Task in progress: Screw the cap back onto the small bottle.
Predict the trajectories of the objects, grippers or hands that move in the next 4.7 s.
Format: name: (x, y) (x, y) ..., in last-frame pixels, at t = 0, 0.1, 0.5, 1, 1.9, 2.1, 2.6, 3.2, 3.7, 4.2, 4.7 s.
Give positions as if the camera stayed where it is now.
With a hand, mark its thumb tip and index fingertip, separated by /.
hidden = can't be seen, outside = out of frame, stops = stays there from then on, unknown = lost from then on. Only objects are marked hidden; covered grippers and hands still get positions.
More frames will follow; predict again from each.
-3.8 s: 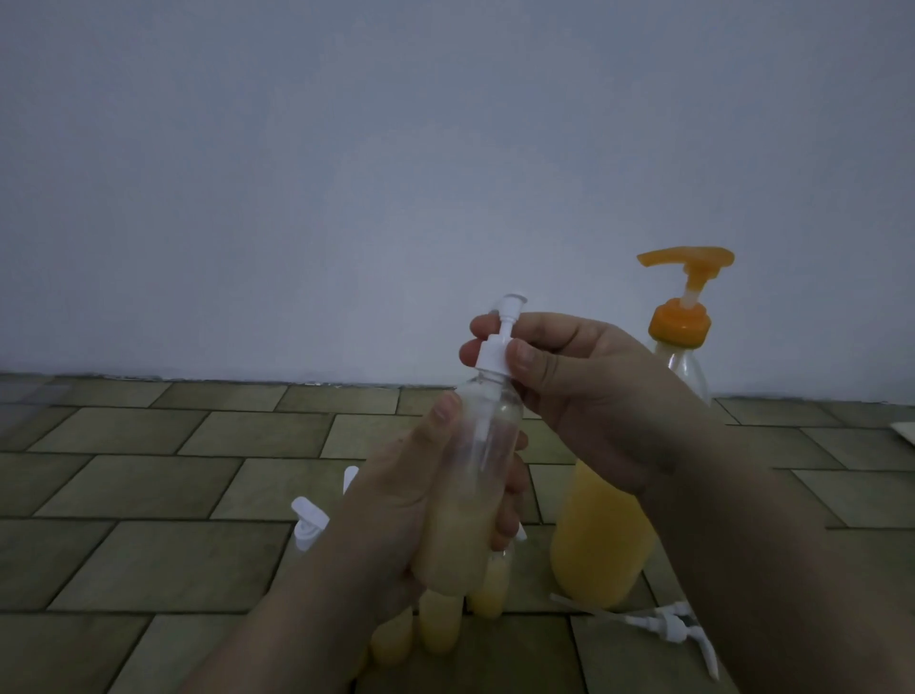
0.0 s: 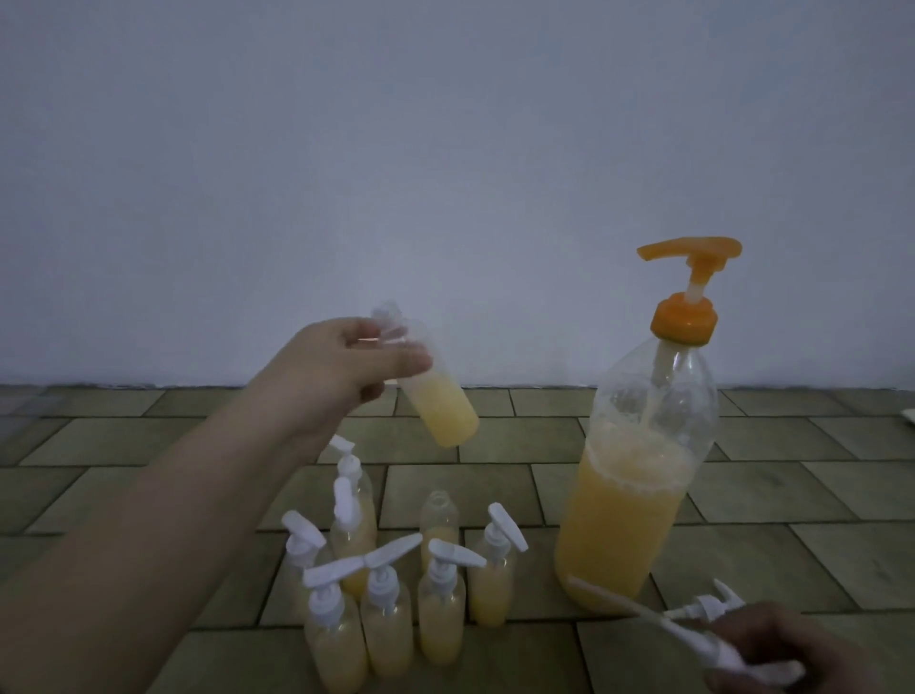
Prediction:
small clear pump bottle of yellow liquid: (429, 381) (403, 385) (411, 512) (409, 529) (477, 559) (473, 552) (452, 538) (450, 529) (454, 533) (452, 528) (411, 388)
white pump cap with tube: hidden (745, 624) (726, 430) (694, 376) (513, 410) (507, 404) (489, 396) (481, 387) (483, 395) (483, 384) (419, 270)
left hand: (438, 366)/(420, 339) (406, 355)/(412, 349) (428, 459)/(454, 479) (438, 520)/(457, 478) (487, 497)/(538, 507) (474, 486)/(512, 485) (461, 479)/(515, 490) (455, 459)/(508, 469) (458, 472)/(515, 475) (475, 472)/(519, 468) (442, 347)/(446, 343)

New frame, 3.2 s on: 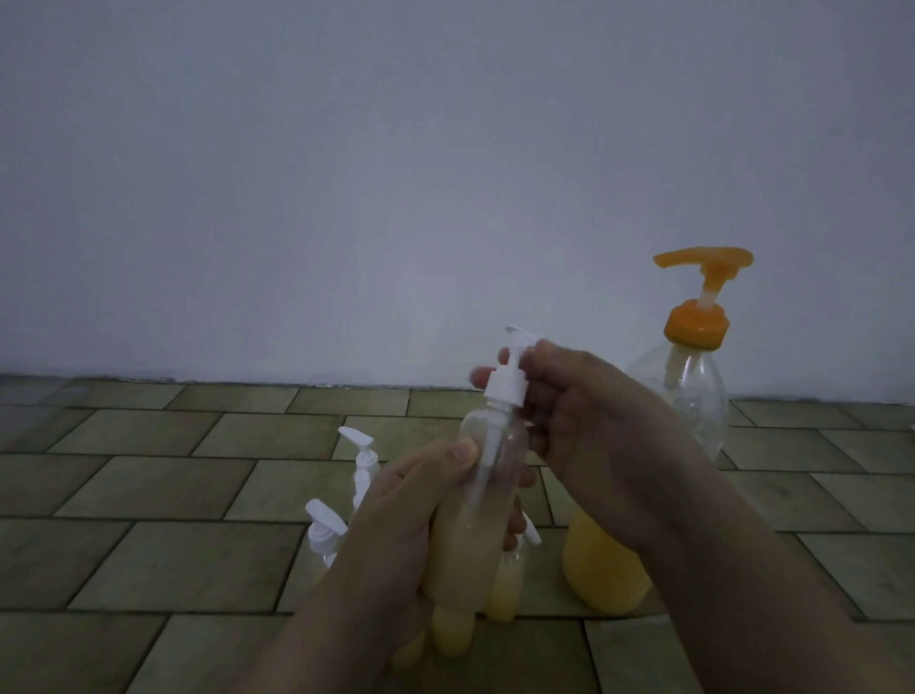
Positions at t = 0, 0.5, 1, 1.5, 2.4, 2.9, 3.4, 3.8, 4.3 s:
small clear pump bottle of yellow liquid: hidden hidden hidden hidden (455, 473) (439, 427) stops
small clear pump bottle of yellow liquid: (456, 518) (456, 518) (456, 518) (456, 518) (456, 518) (456, 518) (454, 519) (457, 490) (428, 425)
white pump cap with tube: hidden hidden hidden hidden (467, 427) (446, 429) stops
white pump cap with tube: (714, 605) (714, 605) (714, 605) (714, 605) (714, 605) (715, 604) (719, 606) (732, 616) (865, 445)
left hand: (482, 446)/(527, 460) (485, 458)/(535, 466) (504, 456)/(539, 459) (472, 343)/(471, 341) (465, 461)/(455, 439) (436, 434)/(444, 398) (448, 521)/(476, 494) (471, 487)/(479, 457) (430, 383)/(449, 376)
right hand: (519, 365)/(487, 382) (496, 379)/(493, 391) (523, 385)/(488, 373) (659, 356)/(600, 305) (732, 616)/(729, 568) (686, 626)/(690, 628) (685, 597)/(691, 597) (693, 609)/(708, 621) (900, 462)/(786, 435)

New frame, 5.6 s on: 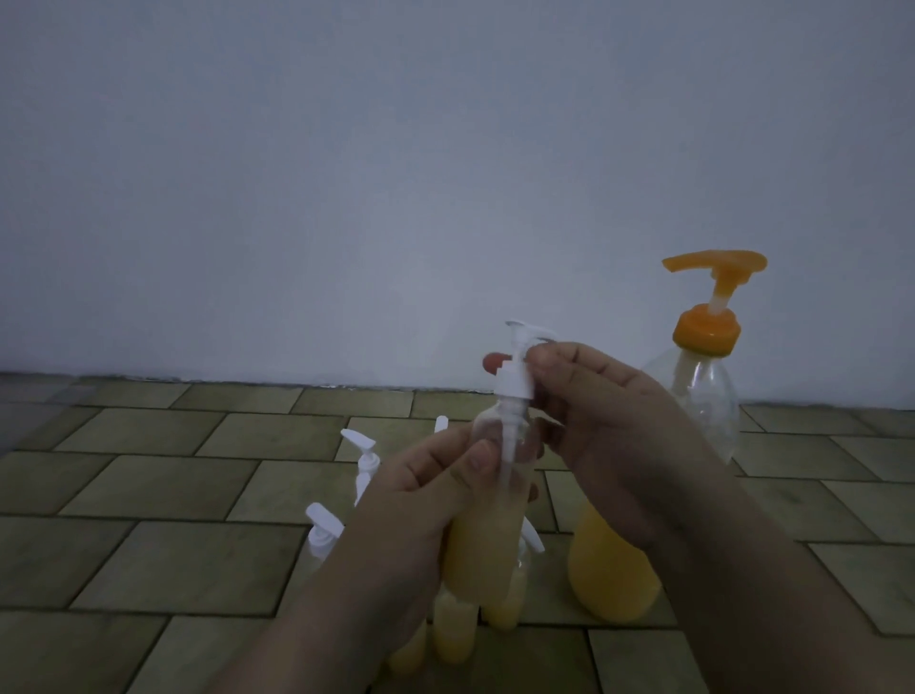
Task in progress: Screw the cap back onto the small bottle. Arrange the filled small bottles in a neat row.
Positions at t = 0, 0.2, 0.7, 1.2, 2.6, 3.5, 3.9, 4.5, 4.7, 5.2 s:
small clear pump bottle of yellow liquid: (490, 504) (496, 509) (507, 545) (516, 503) (502, 429) (487, 423) (495, 449) (502, 517) (506, 513) (510, 515)
white pump cap with tube: (515, 376) (510, 379) (533, 381) (543, 373) (537, 356) (518, 329) (499, 379) (505, 478) (513, 475) (521, 479)
left hand: (497, 459)/(535, 444) (515, 446)/(531, 436) (508, 427)/(570, 448) (526, 446)/(566, 477) (541, 422)/(526, 448) (528, 385)/(520, 406) (388, 430)/(402, 396) (323, 469)/(338, 447) (309, 454)/(324, 433) (335, 515)/(365, 464)
right hand: (526, 369)/(511, 374) (526, 383)/(500, 367) (547, 373)/(501, 359) (548, 365)/(515, 382) (553, 363)/(514, 344) (521, 334)/(497, 306) (483, 396)/(498, 353) (484, 498)/(486, 465) (493, 496)/(493, 463) (451, 480)/(455, 430)

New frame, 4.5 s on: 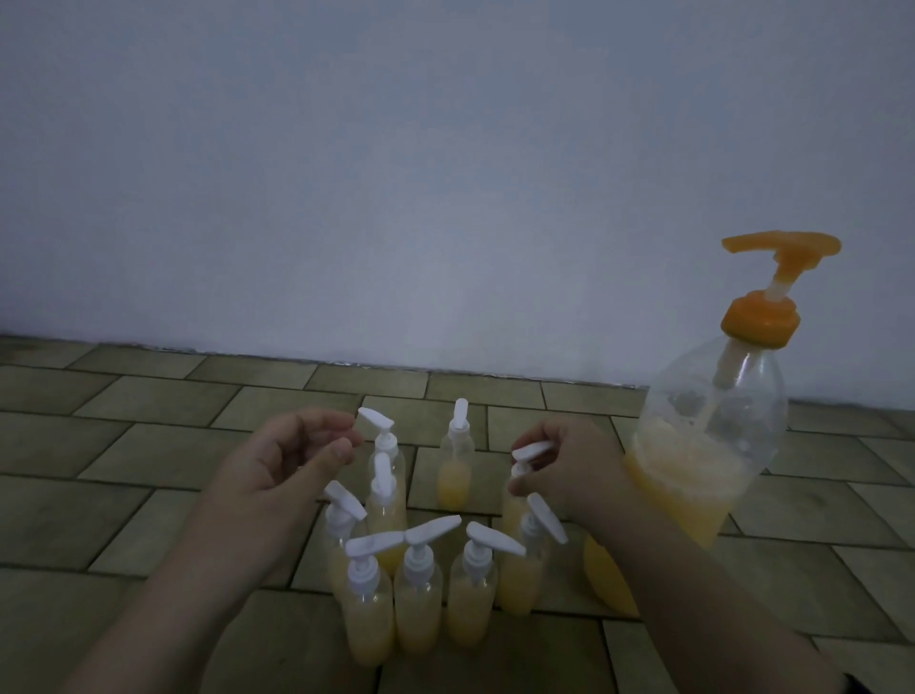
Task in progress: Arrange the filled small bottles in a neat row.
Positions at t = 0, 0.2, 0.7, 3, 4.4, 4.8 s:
small clear pump bottle of yellow liquid: (520, 504) (524, 500) (528, 502) (521, 505) (522, 442) (514, 434)
small clear pump bottle of yellow liquid: (385, 524) (385, 524) (385, 524) (401, 521) (482, 447) (478, 440)
white pump cap with tube: (525, 465) (533, 462) (527, 402) stops
left hand: (344, 447)/(360, 426) (329, 432)/(345, 411) (350, 493)/(381, 444) (386, 538)/(420, 517) (486, 462)/(485, 431) (482, 450)/(481, 418)
right hand: (504, 484)/(507, 451) (513, 483)/(514, 450) (469, 464)/(474, 414) (532, 472)/(529, 467) (518, 427)/(518, 412) (517, 407)/(512, 381)

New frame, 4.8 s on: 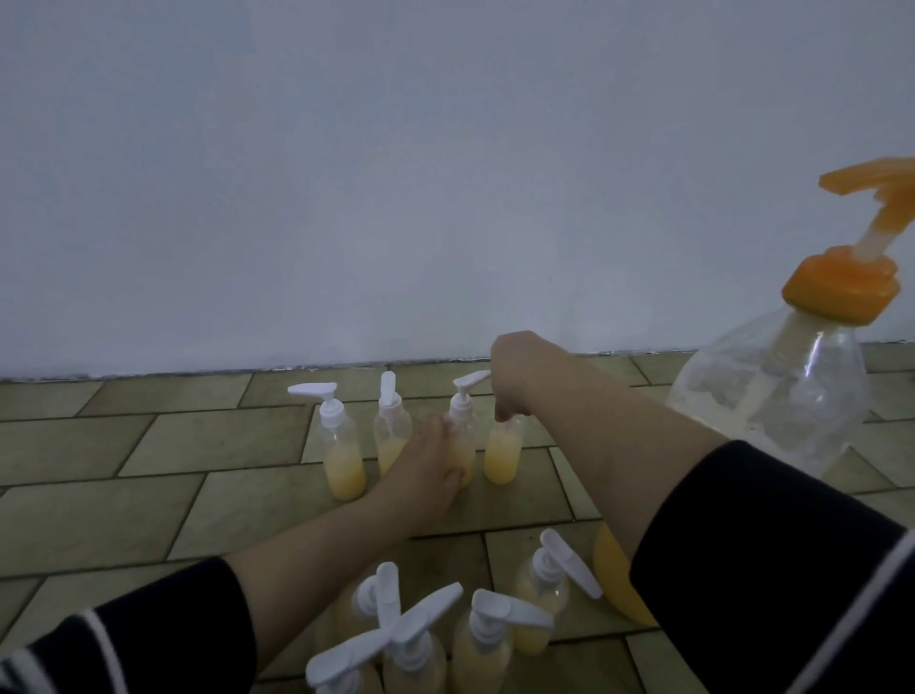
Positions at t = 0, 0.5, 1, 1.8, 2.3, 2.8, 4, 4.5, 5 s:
small clear pump bottle of yellow liquid: (355, 622) (355, 622) (355, 622) (355, 622) (253, 668) (279, 563) (333, 520) stops
small clear pump bottle of yellow liquid: (347, 687) (347, 687) (347, 687) (347, 687) (342, 601) (337, 511) (390, 515) stops
left hand: (464, 458)/(458, 420) (471, 458)/(452, 387) (417, 476)/(429, 411) outside/(297, 622) (290, 642)/(289, 593) (305, 556)/(292, 514) (320, 546)/(291, 491) unknown
right hand: (502, 406)/(494, 379) (496, 416)/(497, 382) (545, 340)/(531, 343) outside/(347, 677) unknown

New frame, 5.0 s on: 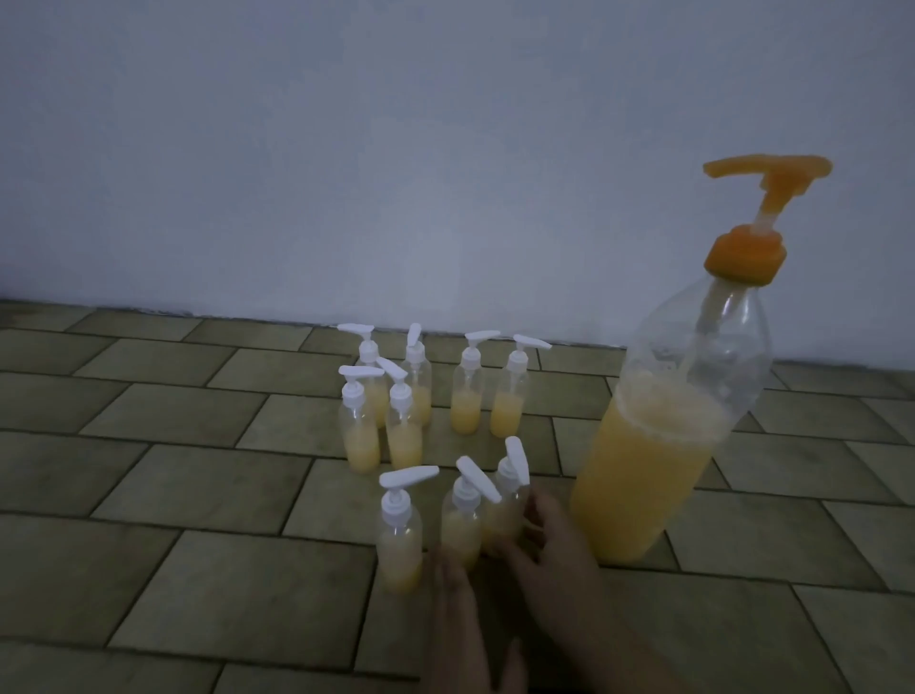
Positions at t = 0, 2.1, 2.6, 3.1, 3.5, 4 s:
small clear pump bottle of yellow liquid: (399, 550) (399, 550) (399, 550) (419, 497) stops

